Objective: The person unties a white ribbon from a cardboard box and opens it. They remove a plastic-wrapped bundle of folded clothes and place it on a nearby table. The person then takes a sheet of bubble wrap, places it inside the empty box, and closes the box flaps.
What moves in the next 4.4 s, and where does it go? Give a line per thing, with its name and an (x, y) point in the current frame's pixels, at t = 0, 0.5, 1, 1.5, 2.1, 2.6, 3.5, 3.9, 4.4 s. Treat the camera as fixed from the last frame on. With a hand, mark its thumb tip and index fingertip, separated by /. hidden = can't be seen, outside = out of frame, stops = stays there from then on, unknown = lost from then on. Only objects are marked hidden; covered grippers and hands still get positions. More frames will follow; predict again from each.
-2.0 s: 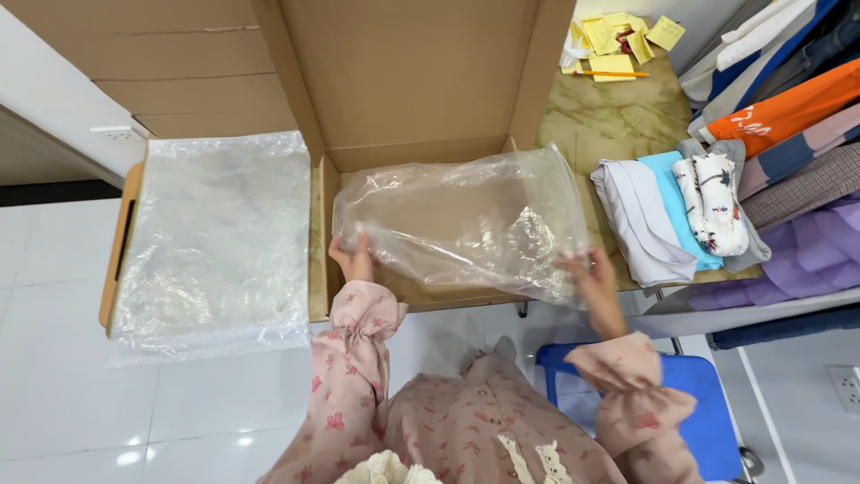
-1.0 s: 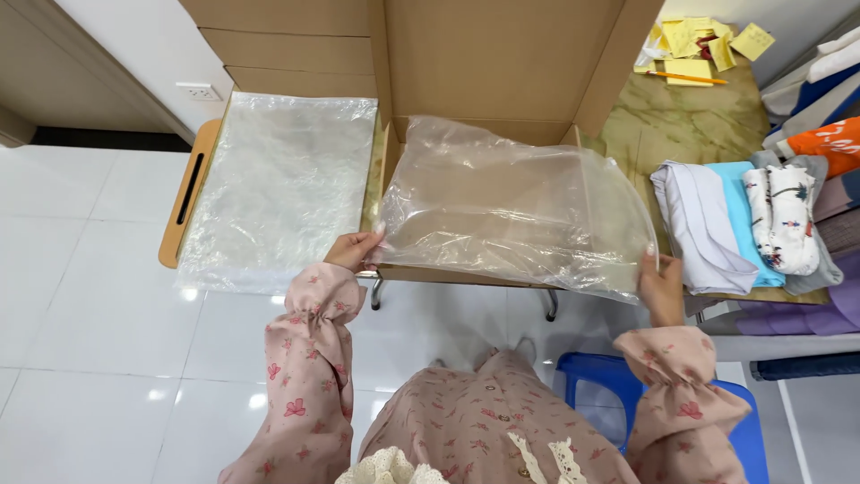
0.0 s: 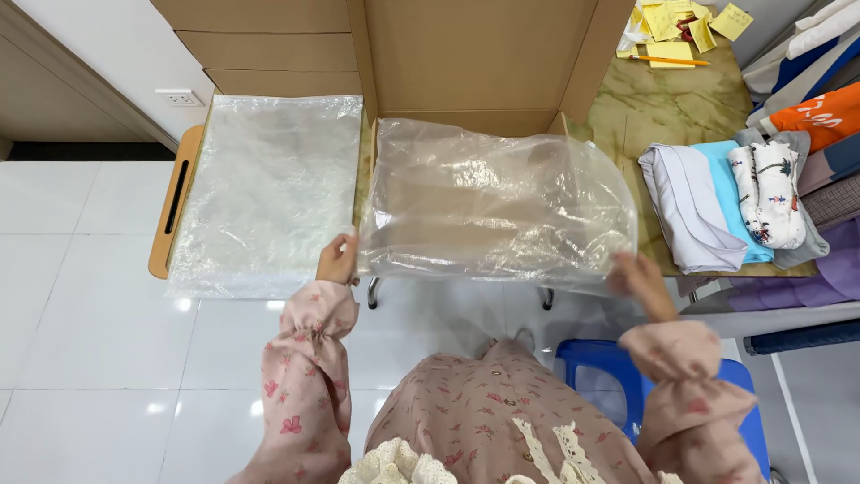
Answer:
clear plastic zip bag: (497, 206) (500, 216) (497, 216) (502, 224) (499, 224) (503, 223) (494, 218) stops
left hand: (351, 234)/(360, 246) (355, 237)/(358, 253) (359, 246)/(356, 254) (377, 219)/(369, 220) (373, 221)/(373, 232) (372, 235)/(372, 237) (355, 192)/(368, 213) (370, 197)/(372, 201) (357, 193)/(360, 201)
right hand: (617, 245)/(622, 254) (628, 248)/(624, 265) (639, 222)/(638, 225) (617, 232)/(616, 239) (615, 230)/(611, 244) (632, 223)/(623, 234) (643, 203)/(624, 215) (625, 211)/(623, 212) (620, 204)/(616, 207)

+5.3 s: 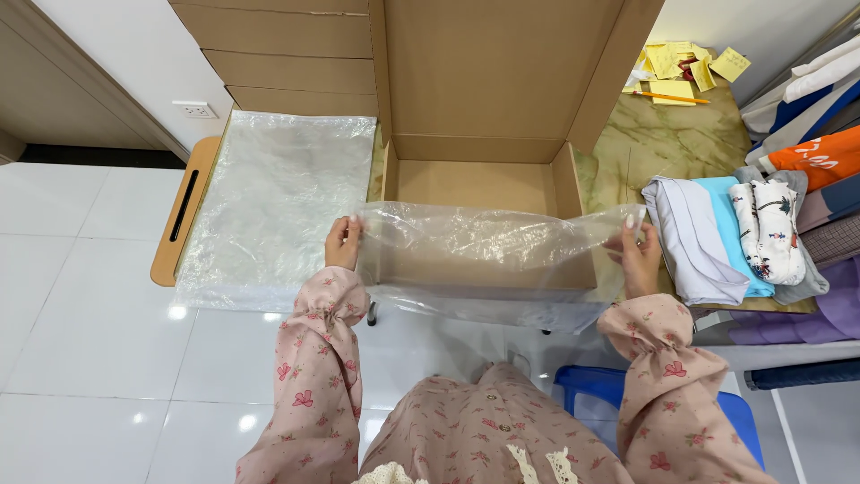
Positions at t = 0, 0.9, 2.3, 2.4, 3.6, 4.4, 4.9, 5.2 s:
clear plastic zip bag: (494, 258) (493, 259) (553, 288) (535, 289) (500, 279) (441, 279) (388, 259) (360, 218)
left hand: (353, 214)/(361, 227) (367, 220)/(365, 220) (500, 239)/(497, 238) (505, 237)/(502, 237) (429, 211)/(431, 212) (309, 246)/(317, 254) (236, 242)/(243, 247) (247, 189)/(250, 190)
right hand: (629, 219)/(627, 222) (637, 224)/(639, 228) (509, 258)/(509, 248) (509, 259)/(508, 251) (561, 254)/(567, 256) (547, 227)/(544, 225) (446, 155)/(439, 145) (403, 120)/(398, 97)

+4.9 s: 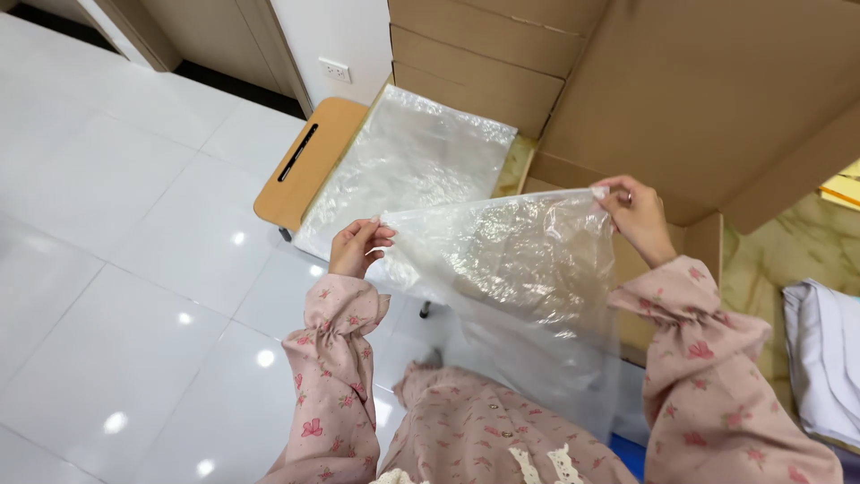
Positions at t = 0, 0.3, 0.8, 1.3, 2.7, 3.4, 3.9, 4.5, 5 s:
clear plastic zip bag: (511, 282) (492, 236) (481, 209) (425, 232) (431, 193) (422, 180) (429, 195) (425, 185) (421, 189)
left hand: (378, 219)/(380, 225) (394, 171)/(391, 172) (438, 155)/(429, 133) (370, 120)/(356, 136) (372, 144)/(375, 137) (387, 150)/(385, 131) (389, 149)/(389, 134) (396, 149)/(393, 135) (390, 212)/(393, 195)
right hand: (601, 199)/(597, 186) (566, 151)/(570, 127) (564, 139)/(551, 123) (510, 155)/(511, 136) (486, 169)/(498, 157) (393, 145)/(394, 127) (482, 145)/(503, 131) (462, 197)/(476, 178) (425, 211)/(436, 190)

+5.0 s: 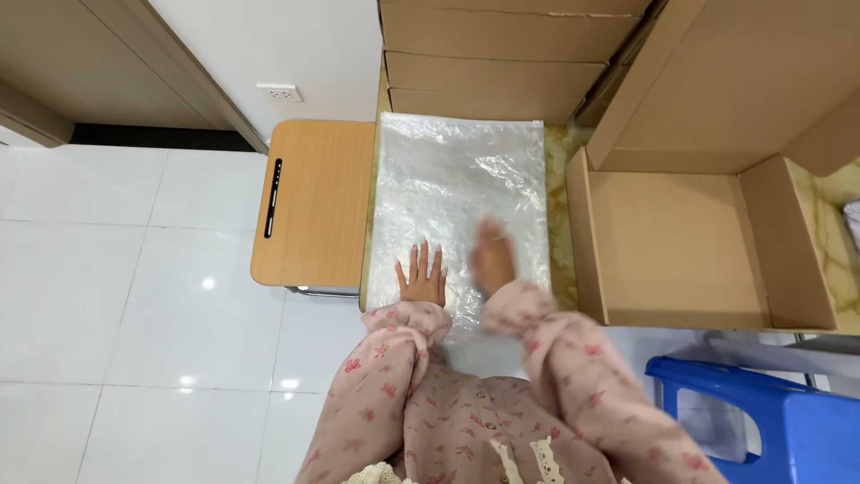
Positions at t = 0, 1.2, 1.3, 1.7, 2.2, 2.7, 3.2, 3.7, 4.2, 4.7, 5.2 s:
brown cardboard mailer box: (692, 177) (692, 177) (692, 177) (692, 177) (692, 177) (692, 177) (692, 177) (692, 177) (692, 177) (662, 181) (645, 166)
left hand: (447, 269)/(441, 248) (390, 301)/(384, 320) (388, 301)/(379, 321) (386, 294)/(381, 309) (384, 293)/(379, 313) (394, 291)/(370, 289) (397, 328)/(420, 296) (432, 320)/(414, 284) (580, 203)/(564, 187) (613, 106)/(586, 105) (591, 118)/(571, 108)
right hand: (475, 249)/(479, 222) (541, 312)/(558, 310) (545, 315)/(557, 310) (433, 357)/(452, 308) (507, 326)/(489, 313) (547, 334)/(528, 317) (549, 330)/(529, 311) (581, 340)/(578, 310) (853, 326)/(852, 314) outside (816, 156)/outside

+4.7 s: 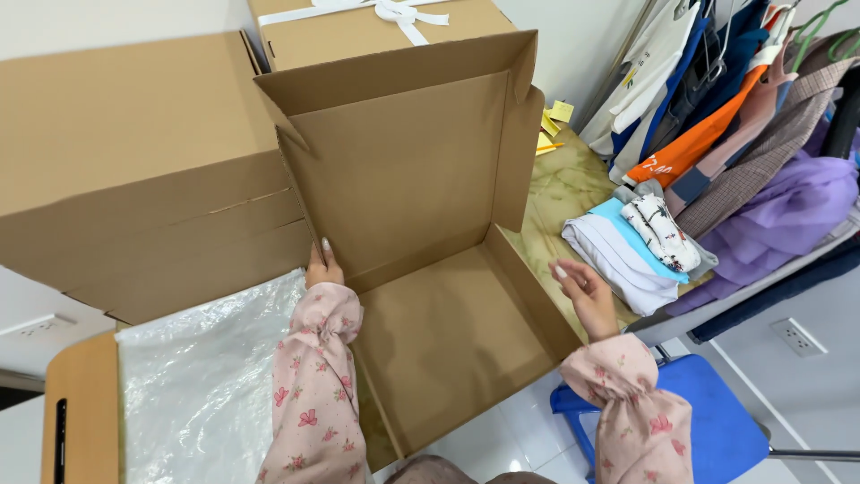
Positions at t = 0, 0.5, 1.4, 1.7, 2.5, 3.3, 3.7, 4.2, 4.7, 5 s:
brown cardboard mailer box: (427, 262) (417, 252) (471, 314) (473, 322) (458, 318) (460, 311) (458, 308) (426, 334) (187, 419) (38, 317)
left hand: (326, 239)/(316, 240) (323, 250)/(309, 244) (357, 401)/(367, 373) (387, 397)/(367, 376) (402, 403)/(377, 417) (402, 398)/(385, 413) (403, 405)/(388, 422) (333, 448)/(328, 455) outside outside
right hand: (559, 271)/(560, 257) (496, 213)/(511, 179) (580, 293)/(564, 283) (580, 309)/(568, 294) (558, 325)/(557, 312) (515, 381)/(501, 341) (505, 373)/(493, 338) (494, 311)/(486, 294) (332, 257)/(320, 240) (202, 250)/(170, 209)

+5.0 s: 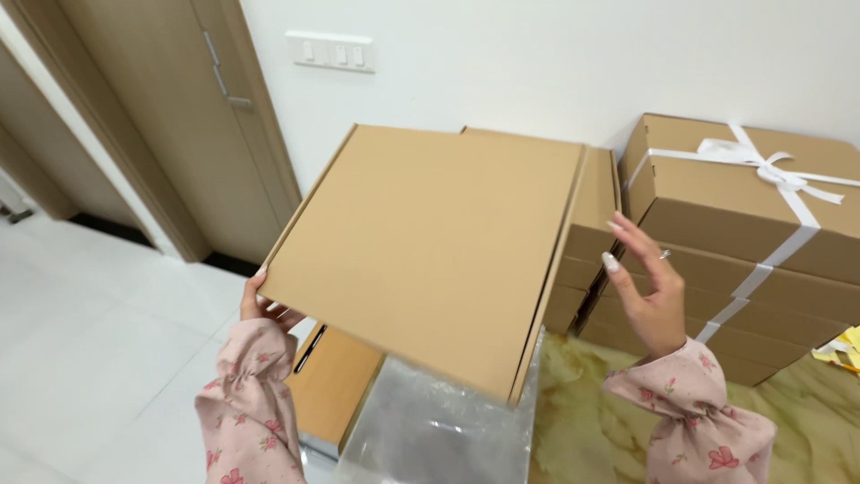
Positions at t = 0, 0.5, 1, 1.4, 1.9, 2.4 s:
brown cardboard mailer box: (430, 249) (483, 164) (517, 153) (527, 150) stops
left hand: (262, 266)/(279, 282) (379, 175)/(374, 197) (445, 174)/(417, 160) (449, 175)/(430, 157) (447, 183)/(417, 164) (476, 221)/(471, 191)
right hand: (608, 260)/(612, 227) (555, 247)/(573, 210) (562, 250)/(581, 214) (571, 252)/(595, 223) (577, 244)/(592, 222) (574, 258)/(596, 225)

